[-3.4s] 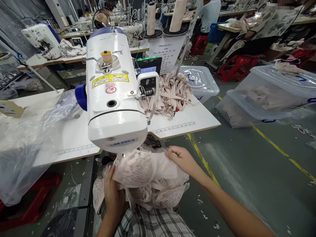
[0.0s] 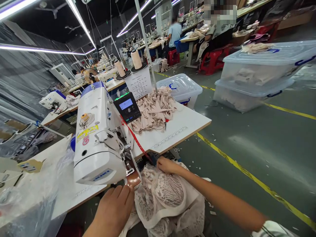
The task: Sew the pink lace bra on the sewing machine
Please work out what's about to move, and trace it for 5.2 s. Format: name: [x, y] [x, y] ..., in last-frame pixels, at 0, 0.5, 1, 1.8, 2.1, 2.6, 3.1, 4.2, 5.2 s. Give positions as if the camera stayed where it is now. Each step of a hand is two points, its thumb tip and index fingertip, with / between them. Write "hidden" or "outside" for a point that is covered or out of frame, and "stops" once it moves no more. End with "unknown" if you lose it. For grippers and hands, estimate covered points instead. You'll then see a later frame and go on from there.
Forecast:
black thread snips on red ribbon: [152, 159] [184, 156] [224, 152] [138, 190] [149, 180] [144, 176] [134, 178] [141, 186] hidden
left hand: [125, 194]/[132, 187] [126, 193]/[127, 193] [129, 189]/[129, 188] [130, 191]/[131, 190] [122, 180]/[121, 194] [125, 177]/[124, 190] [124, 178]/[123, 187] [136, 186]/[137, 189] [129, 177]/[126, 198]

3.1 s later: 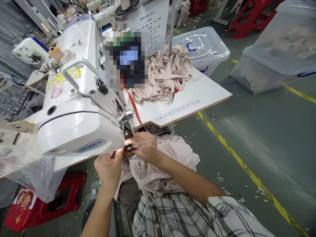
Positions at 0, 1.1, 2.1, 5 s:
pink lace bra: [158, 168] [158, 168] [158, 168] [135, 180]
black thread snips on red ribbon: [131, 148] [139, 156] hidden hidden
left hand: [120, 147]/[118, 155] [133, 156]/[133, 159] [125, 146]/[121, 165] [125, 161]/[127, 164]
right hand: [126, 145]/[125, 145] [142, 151]/[140, 162] [178, 139]/[177, 135] [134, 160]/[148, 163]

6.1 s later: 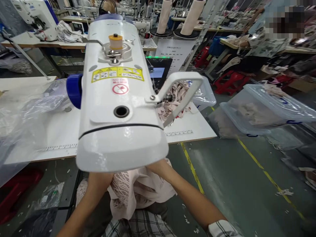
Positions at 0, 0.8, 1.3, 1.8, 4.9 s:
pink lace bra: [134, 188] [134, 182] [150, 218] [161, 201] hidden
left hand: [116, 159]/[117, 158] [121, 198]/[111, 170] [92, 220]/[99, 208] [108, 224]/[116, 219] unknown
right hand: [131, 158]/[140, 163] [137, 162]/[147, 167] unknown

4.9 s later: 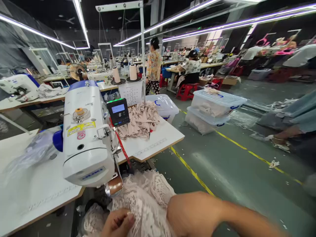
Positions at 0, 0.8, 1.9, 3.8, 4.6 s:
pink lace bra: hidden [129, 204] [132, 202] [128, 209] [131, 187]

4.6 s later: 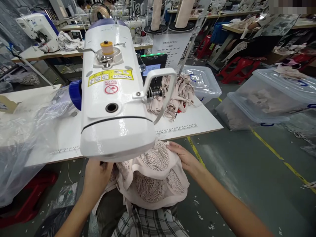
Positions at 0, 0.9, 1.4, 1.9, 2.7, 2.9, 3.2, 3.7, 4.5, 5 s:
pink lace bra: [148, 165] [133, 182] [131, 183] [136, 177] [162, 189] [153, 188] [150, 189] [144, 190] hidden hidden
pink lace bra: hidden hidden hidden [100, 187] [100, 187] [102, 185] [101, 184] [101, 207] [162, 213] [141, 179]
left hand: [111, 157]/[112, 157] [122, 156]/[124, 157] [114, 159]/[116, 159] [123, 193]/[120, 178] [113, 197]/[114, 187] [95, 187]/[94, 192] [93, 190]/[92, 200] [107, 219]/[105, 235] [144, 185]/[132, 196] [126, 160]/[122, 167]
right hand: [168, 146]/[167, 146] [135, 155]/[149, 157] [139, 154]/[152, 159] [153, 157]/[164, 163] unknown

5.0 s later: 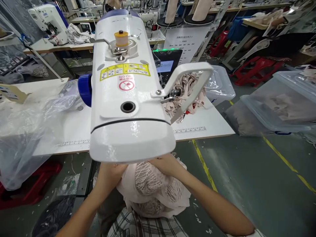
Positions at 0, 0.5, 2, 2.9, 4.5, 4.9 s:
pink lace bra: [144, 179] [145, 181] [155, 195] [142, 177] [141, 170] [144, 165]
left hand: [130, 159]/[126, 165] [121, 155]/[126, 162] [148, 189]/[140, 200] [131, 158]/[129, 159] [113, 148]/[110, 158] [119, 151]/[116, 161]
right hand: [143, 154]/[157, 161] [146, 158]/[146, 158] [155, 190]/[154, 191] [143, 163]/[149, 163] [155, 147]/[152, 135] [164, 153]/[161, 150]

